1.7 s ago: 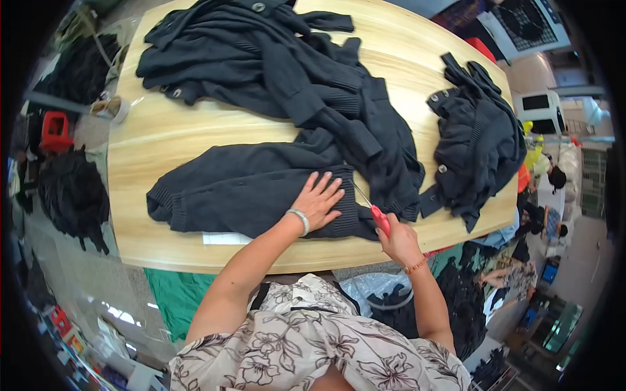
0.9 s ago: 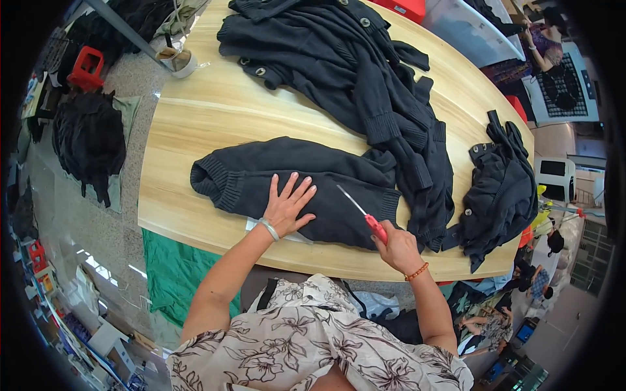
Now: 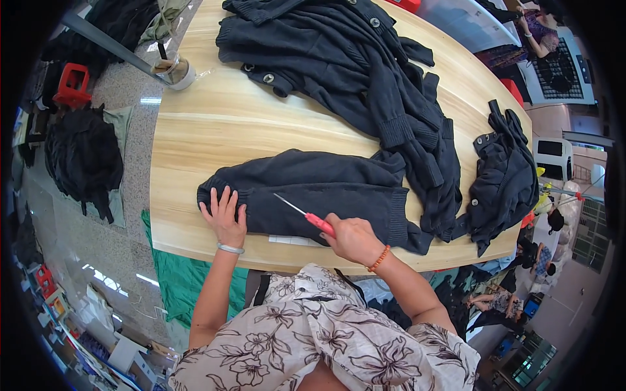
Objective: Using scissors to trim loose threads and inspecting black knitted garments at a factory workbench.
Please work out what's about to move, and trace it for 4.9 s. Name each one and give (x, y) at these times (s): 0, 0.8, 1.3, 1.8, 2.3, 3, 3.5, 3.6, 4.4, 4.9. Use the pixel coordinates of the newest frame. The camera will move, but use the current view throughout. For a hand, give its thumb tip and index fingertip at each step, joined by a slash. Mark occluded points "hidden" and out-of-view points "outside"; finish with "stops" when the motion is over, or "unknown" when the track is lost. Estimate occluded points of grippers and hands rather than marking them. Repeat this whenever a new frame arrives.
red air blow gun with metal nozzle: (319, 224) (323, 233) (409, 234) (321, 271) (365, 210) (427, 106) (433, 206) (412, 223) (392, 207) (315, 250)
black knitted cardigan: (313, 195) (316, 195) (309, 193) (308, 190) (304, 167) (324, 19) (319, 26) stops
black knitted cardigan: (438, 181) (438, 181) (438, 181) (438, 181) (438, 181) (438, 181) (410, 175) (403, 185) (344, 201) (295, 216)
left hand: (242, 207)/(235, 191) (267, 208)/(275, 189) (261, 206)/(271, 187) (238, 207)/(229, 178) (252, 218)/(264, 156) outside (385, 209)/(397, 176) (396, 222)/(405, 188) (289, 226)/(314, 215) (235, 209)/(257, 198)
right hand: (324, 234)/(332, 227) (330, 244)/(337, 235) (405, 244)/(412, 242) (335, 274)/(328, 269) (326, 196)/(332, 174) (433, 120)/(439, 124) (426, 216)/(431, 216) (403, 230)/(409, 226) (377, 219)/(386, 210) (313, 264)/(318, 255)

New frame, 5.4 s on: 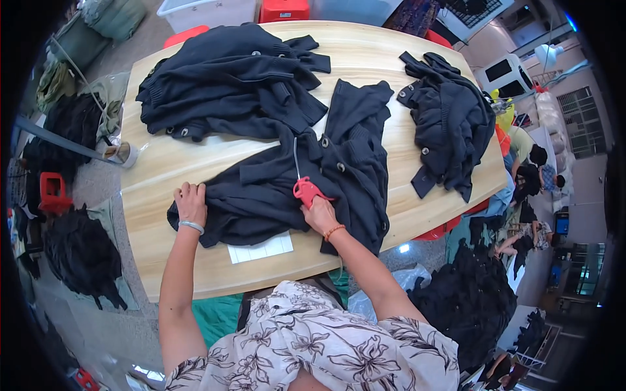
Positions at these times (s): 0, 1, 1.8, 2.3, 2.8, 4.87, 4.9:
red air blow gun with metal nozzle: (307, 192) (354, 173) (292, 229) (240, 221) (275, 227) (311, 237) (313, 237)
black knitted cardigan: (259, 195) (266, 193) (271, 189) (273, 194) (268, 192) (277, 193) (278, 193)
left hand: (201, 201)/(203, 185) (209, 209)/(211, 199) (224, 202)/(216, 192) (195, 196)/(195, 191) (230, 208)/(223, 192) (264, 208)/(266, 200) (265, 208)/(266, 199)
right hand: (303, 207)/(307, 198) (360, 187)/(363, 185) (304, 234)/(299, 224) (246, 231)/(254, 223) (280, 232)/(279, 223) (319, 247)/(320, 240) (320, 247)/(321, 241)

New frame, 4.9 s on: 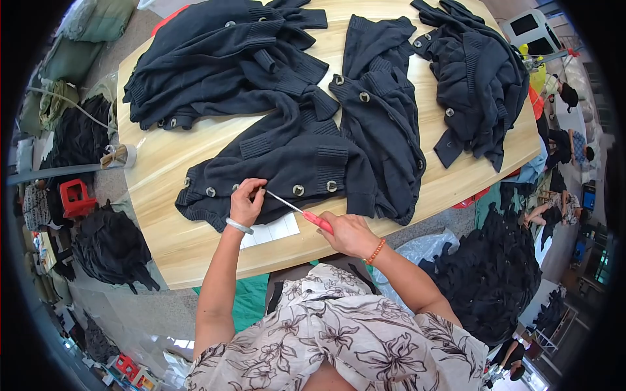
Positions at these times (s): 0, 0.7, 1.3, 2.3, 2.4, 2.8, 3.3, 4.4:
red air blow gun with metal nozzle: (316, 221) (358, 226) (383, 220) (332, 39) (305, 72) (275, 179) (239, 185) (353, 184)
black knitted cardigan: (279, 171) (281, 169) (265, 174) (246, 141) (240, 139) (250, 141) (246, 134) (245, 157)
left hand: (264, 191)/(264, 181) (308, 198)/(305, 188) (333, 197)/(327, 194) (174, 150)/(162, 140) (202, 178)/(189, 164) (233, 231)/(229, 211) (219, 225)/(219, 216) (203, 255)/(204, 249)
right hand: (324, 232)/(326, 223) (365, 234)/(364, 225) (385, 230)/(386, 222) (325, 60)/(336, 53) (304, 93)/(312, 84) (281, 198)/(283, 183) (247, 211)/(251, 191) (361, 202)/(354, 180)

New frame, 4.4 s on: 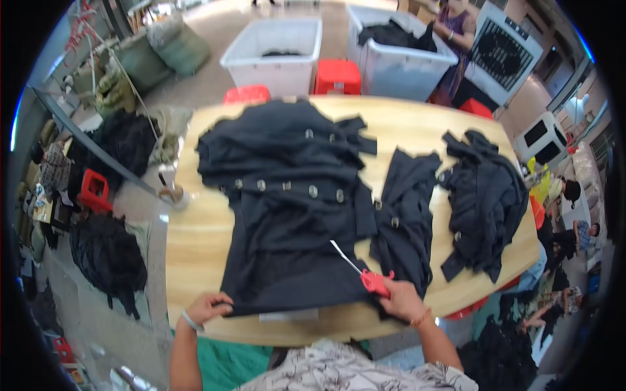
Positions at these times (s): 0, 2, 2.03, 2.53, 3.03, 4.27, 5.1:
red air blow gun with metal nozzle: (375, 283) (323, 297) (314, 300) (327, 299) (306, 316) (398, 240) (383, 265)
black knitted cardigan: (293, 244) (295, 234) (295, 234) (301, 229) (299, 228) (281, 150) (281, 150)
black knitted cardigan: (406, 217) (406, 217) (406, 217) (406, 217) (406, 217) (409, 211) (372, 236)
left hand: (229, 309)/(232, 305) (254, 279)/(249, 264) (254, 280)/(249, 265) (247, 251)/(237, 244) (251, 216)/(242, 210) (229, 180)/(217, 155) (315, 303)/(328, 286)
right hand: (378, 299)/(376, 281) (332, 303)/(332, 293) (326, 305)/(324, 295) (336, 305)/(331, 294) (313, 322)/(312, 315) (397, 248)/(405, 255) (375, 274)/(375, 272)

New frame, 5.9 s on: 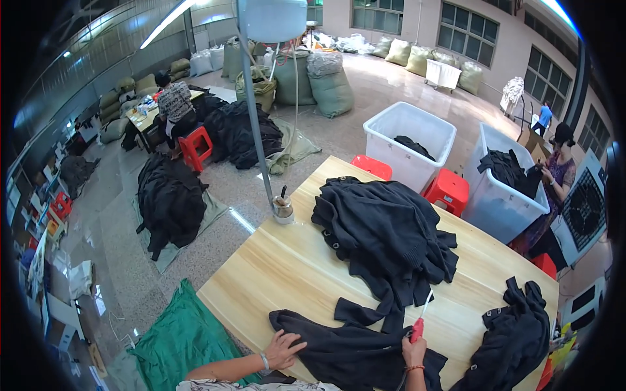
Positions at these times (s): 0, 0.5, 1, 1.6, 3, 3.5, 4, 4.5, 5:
red air blow gun with metal nozzle: (418, 329) (471, 291) (427, 358) (454, 343) (351, 373) (350, 376) (369, 389) outside outside
black knitted cardigan: (352, 354) (366, 332) (363, 348) (360, 346) (359, 351) (360, 352) (365, 354) (368, 355) (379, 357)
left hand: (295, 359)/(307, 343) (311, 304)/(315, 288) (298, 346)/(314, 337) (294, 293)/(298, 290) (319, 343)/(319, 334) (318, 343)/(319, 339) (337, 356)/(340, 351) (363, 365)/(367, 359) (382, 372)/(389, 365)
right hand: (406, 335)/(408, 341) (450, 297)/(453, 299) (415, 369)/(418, 371) (438, 347)/(437, 349) (350, 380)/(356, 373) (350, 384)/(356, 379) outside outside outside

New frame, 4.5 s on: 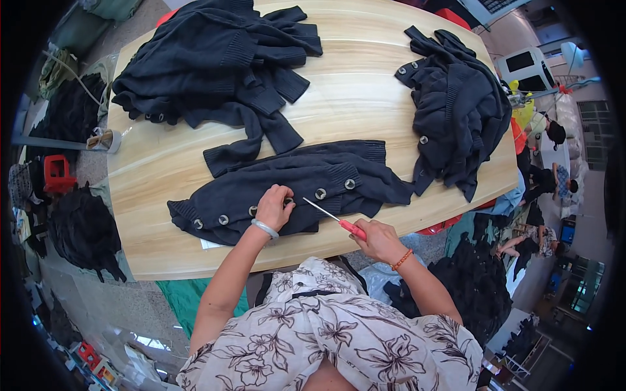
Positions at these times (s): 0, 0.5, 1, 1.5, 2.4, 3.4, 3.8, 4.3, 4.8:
red air blow gun with metal nozzle: (351, 229) (361, 232) (376, 237) (385, 232) (348, 153) (347, 142) (325, 176) (355, 191) (331, 170)
black knitted cardigan: (289, 191) (299, 186) (298, 184) (291, 187) (259, 206) (256, 162) (262, 156) (267, 158) (261, 156)
left hand: (292, 205)/(290, 196) (316, 201)/(316, 189) (335, 187)/(337, 177) (344, 198)/(347, 186) (189, 213)/(184, 206) (176, 198)/(178, 195) (201, 210)/(195, 183) (187, 214)/(189, 212) (211, 207)/(213, 189)
right hand: (351, 237)/(356, 229) (360, 240)/(364, 234) (374, 246)/(379, 241) (380, 239)/(387, 238) (352, 173)/(352, 156) (341, 161)/(351, 165) (315, 204)/(329, 180) (351, 211)/(359, 209) (328, 183)/(335, 172)

